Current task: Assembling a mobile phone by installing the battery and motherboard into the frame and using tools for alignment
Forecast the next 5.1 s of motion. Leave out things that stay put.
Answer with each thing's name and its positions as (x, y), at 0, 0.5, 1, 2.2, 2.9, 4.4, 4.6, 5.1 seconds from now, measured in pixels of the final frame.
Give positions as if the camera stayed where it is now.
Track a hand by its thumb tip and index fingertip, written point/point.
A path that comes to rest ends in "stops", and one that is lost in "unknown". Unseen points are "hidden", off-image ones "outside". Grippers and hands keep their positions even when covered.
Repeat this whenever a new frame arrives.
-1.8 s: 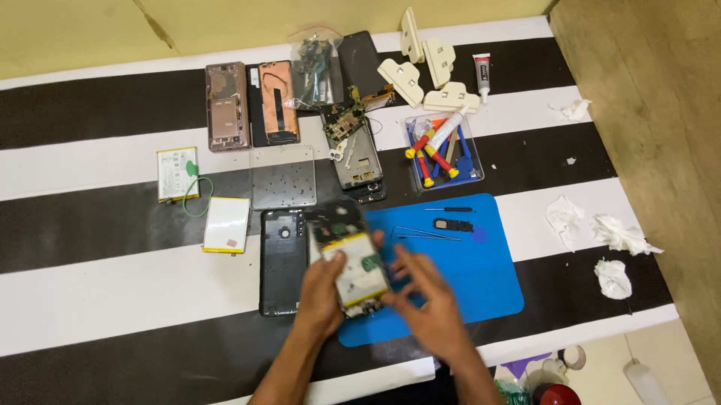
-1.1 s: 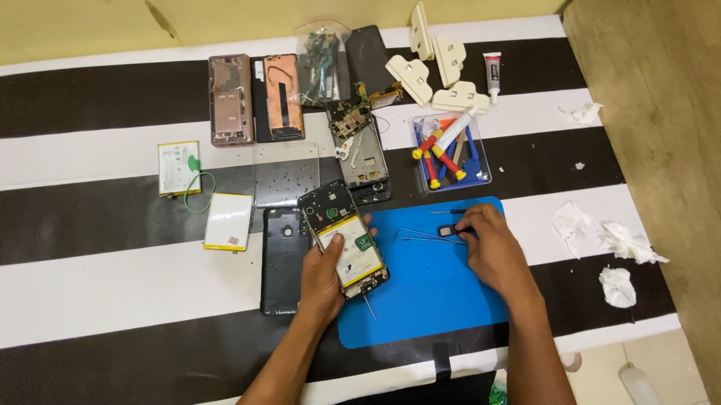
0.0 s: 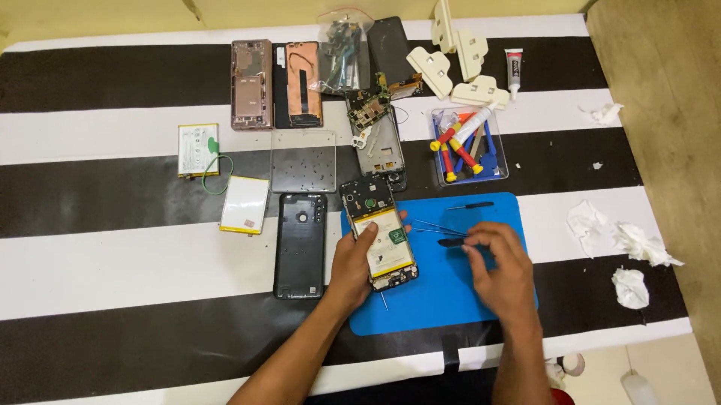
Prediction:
small black speaker module: (455, 242) (422, 270) (432, 273) (445, 274) (445, 274) (445, 274) (445, 274) (433, 278)
left hand: (376, 224)/(394, 218) (376, 223)/(389, 208) (346, 215)/(382, 200) (336, 226)/(389, 227) (333, 228)/(395, 220) (354, 224)/(394, 219) (350, 223)/(390, 218) (377, 240)/(381, 210)
right hand: (465, 245)/(465, 244) (428, 277)/(427, 273) (441, 277)/(441, 269) (375, 281)/(371, 260) (378, 278)/(365, 266) (367, 283)/(374, 283) (367, 281)/(366, 274) (444, 287)/(436, 272)

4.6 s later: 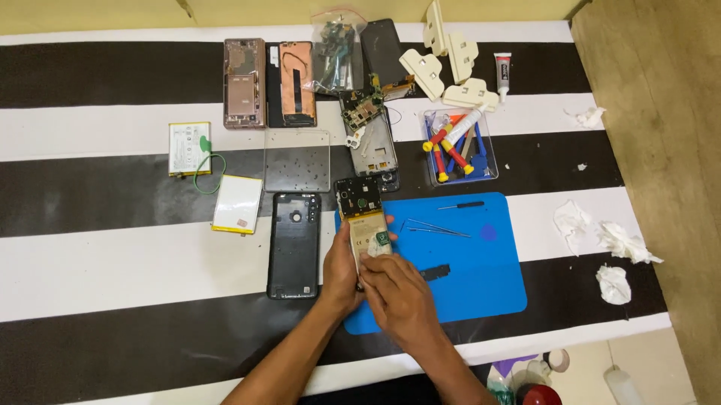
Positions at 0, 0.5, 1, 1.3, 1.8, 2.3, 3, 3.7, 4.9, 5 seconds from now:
small black speaker module: (434, 272) (427, 276) (433, 286) (410, 275) (392, 279) (384, 277) (375, 281) stops
left hand: (345, 222)/(384, 217) (372, 239)/(375, 209) (363, 233)/(374, 207) (362, 233)/(375, 208) (354, 228)/(380, 211) (355, 228)/(380, 211) (355, 226)/(381, 212) (355, 226)/(383, 212) (342, 217)/(381, 211) (342, 218)/(378, 210)
right hand: (362, 279)/(361, 272) (437, 284)/(430, 269) (437, 290)/(432, 282) (416, 280)/(413, 270) (394, 285)/(397, 249) (401, 280)/(389, 269) (390, 287)/(378, 274) (384, 290)/(371, 280) (372, 296)/(362, 286) (371, 294)/(362, 288)

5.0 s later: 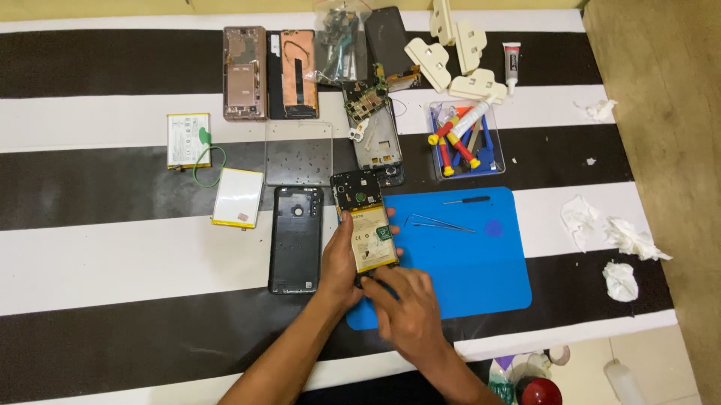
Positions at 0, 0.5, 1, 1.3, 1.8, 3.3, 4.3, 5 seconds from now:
opened phone with yellow-edged battery: (366, 227) (367, 230) (360, 225) (363, 227) (363, 225) (380, 225) stops
small black speaker module: (376, 276) (377, 279) (380, 272) (386, 272) (390, 270) (421, 257) stops
left hand: (345, 212)/(381, 205) (358, 221)/(383, 211) (366, 223)/(374, 201) (366, 222)/(371, 196) (363, 222)/(367, 196) (396, 254)/(382, 225) (399, 254)/(384, 228) (398, 256)/(383, 232)
right hand: (374, 290)/(365, 284) (384, 283)/(370, 281) (400, 284)/(393, 271) (388, 280)/(382, 256) (385, 273)/(387, 247) (412, 268)/(413, 249) (408, 270)/(411, 249) (407, 274)/(414, 254)

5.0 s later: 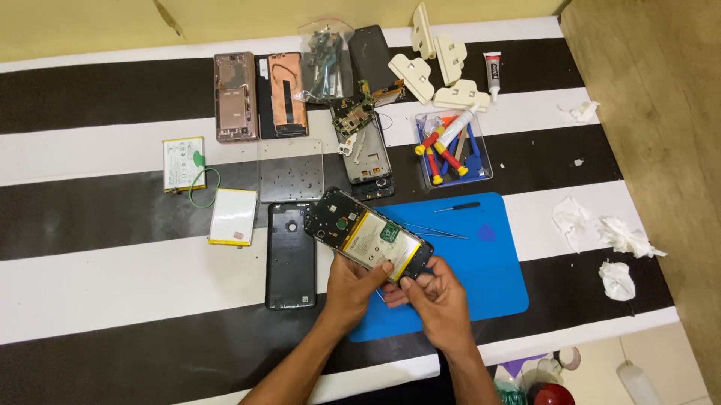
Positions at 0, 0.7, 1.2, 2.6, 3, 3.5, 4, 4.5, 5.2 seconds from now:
opened phone with yellow-edged battery: (370, 237) (370, 240) (371, 242) (373, 261) (380, 259) (408, 325) (392, 321) (387, 322) (394, 356)
small black speaker module: (416, 264) (415, 269) (420, 267) (428, 277) (436, 275) (451, 292) (423, 284) (419, 287) (435, 339)
left hand: (390, 265)/(375, 242) (390, 269)/(381, 242) (393, 270)/(380, 245) (401, 286)/(393, 268) (400, 300)/(391, 266) (399, 286)/(418, 301) (418, 288)/(403, 302) (413, 291)/(409, 300) (422, 335)/(417, 342)
right hand: (400, 282)/(406, 262) (417, 275)/(417, 278) (420, 270)/(418, 275) (438, 261)/(425, 287) (446, 259)/(421, 267) (442, 283)/(457, 300) (409, 274)/(425, 297) (469, 207)/(472, 192) (347, 278)/(340, 231)

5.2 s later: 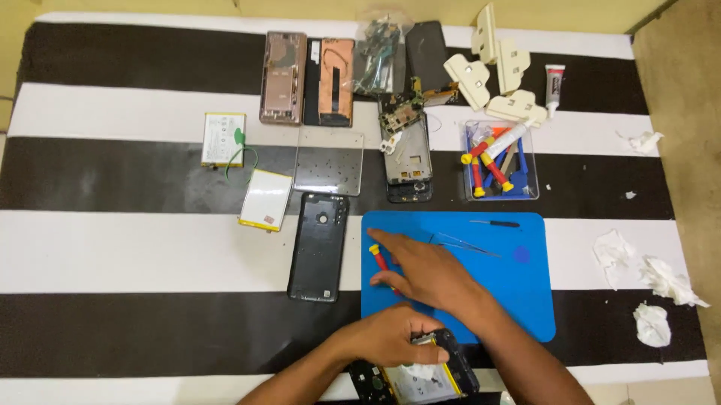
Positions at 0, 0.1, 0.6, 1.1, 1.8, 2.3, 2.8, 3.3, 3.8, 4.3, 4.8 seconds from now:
opened phone with yellow-edged battery: (413, 370) (413, 365) (401, 370) (400, 368) (401, 368) (400, 370) (400, 373) (402, 373) (399, 371) stops
small black speaker module: (458, 360) (457, 354) (452, 370) (451, 367) (452, 367) (452, 370) (451, 374) (453, 376) (452, 372) stops
red and yellow screwdriver: (382, 264) (383, 260) (355, 223) (342, 224) (348, 223) (357, 221) (409, 283) stops
metal tweezers: (470, 246) (470, 246) (470, 246) (470, 246) (470, 246) (470, 246) (461, 245) (407, 242) (340, 244) stops
left hand: (445, 354)/(439, 360) (445, 348)/(438, 354) (445, 367)/(425, 369) (446, 367)/(419, 360) (446, 366)/(418, 360) (447, 371)/(419, 362) (442, 368)/(441, 376) (444, 371)/(441, 377) (446, 372)/(428, 374) (445, 372)/(424, 370) (444, 371)/(420, 366)
right hand: (372, 281)/(370, 232) (378, 267)/(370, 244) (362, 220)/(368, 195) (349, 223)/(355, 205) (357, 221)/(363, 198) (365, 219)/(371, 198) (469, 254)/(469, 234) (411, 250)/(401, 239) (355, 231)/(341, 234) (347, 234)/(341, 238) (363, 235)/(345, 236)

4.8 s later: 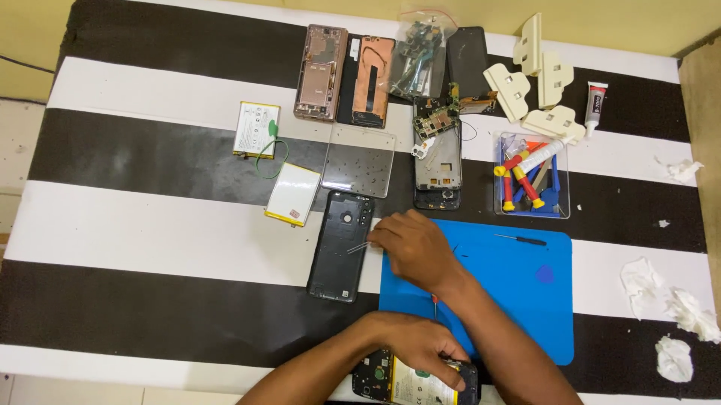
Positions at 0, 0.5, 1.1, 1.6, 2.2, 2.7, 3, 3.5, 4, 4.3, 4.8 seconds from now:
opened phone with yellow-edged battery: (415, 377) (425, 337) (421, 297) (422, 297) (421, 298) (421, 298) (420, 298) (419, 296) (418, 292) stops
small black speaker module: (469, 384) (466, 311) (430, 252) (431, 253) (430, 253) (431, 253) (430, 253) (427, 251) (422, 245) stops
metal tweezers: (366, 244) (476, 256) (491, 258) (487, 257) (487, 257) (487, 257) (488, 256) (495, 256) (492, 270) (484, 257) (478, 266)
left hand: (463, 384)/(437, 376) (454, 307)/(446, 312) (422, 254)/(430, 255) (424, 256)/(432, 259) (422, 257)/(429, 259) (421, 258)/(430, 261) (420, 257)/(429, 260) (417, 252)/(427, 258) (415, 250)/(423, 252) (412, 247)/(421, 248) (411, 247)/(419, 247)
right hand: (388, 237)/(369, 237) (490, 246)/(476, 254) (498, 250)/(486, 255) (496, 249)/(485, 256) (495, 249)/(485, 254) (494, 249)/(483, 255) (496, 248)/(484, 253) (504, 252)/(495, 259) (498, 272)/(489, 267) (484, 264)/(480, 261) (481, 270)/(477, 269)

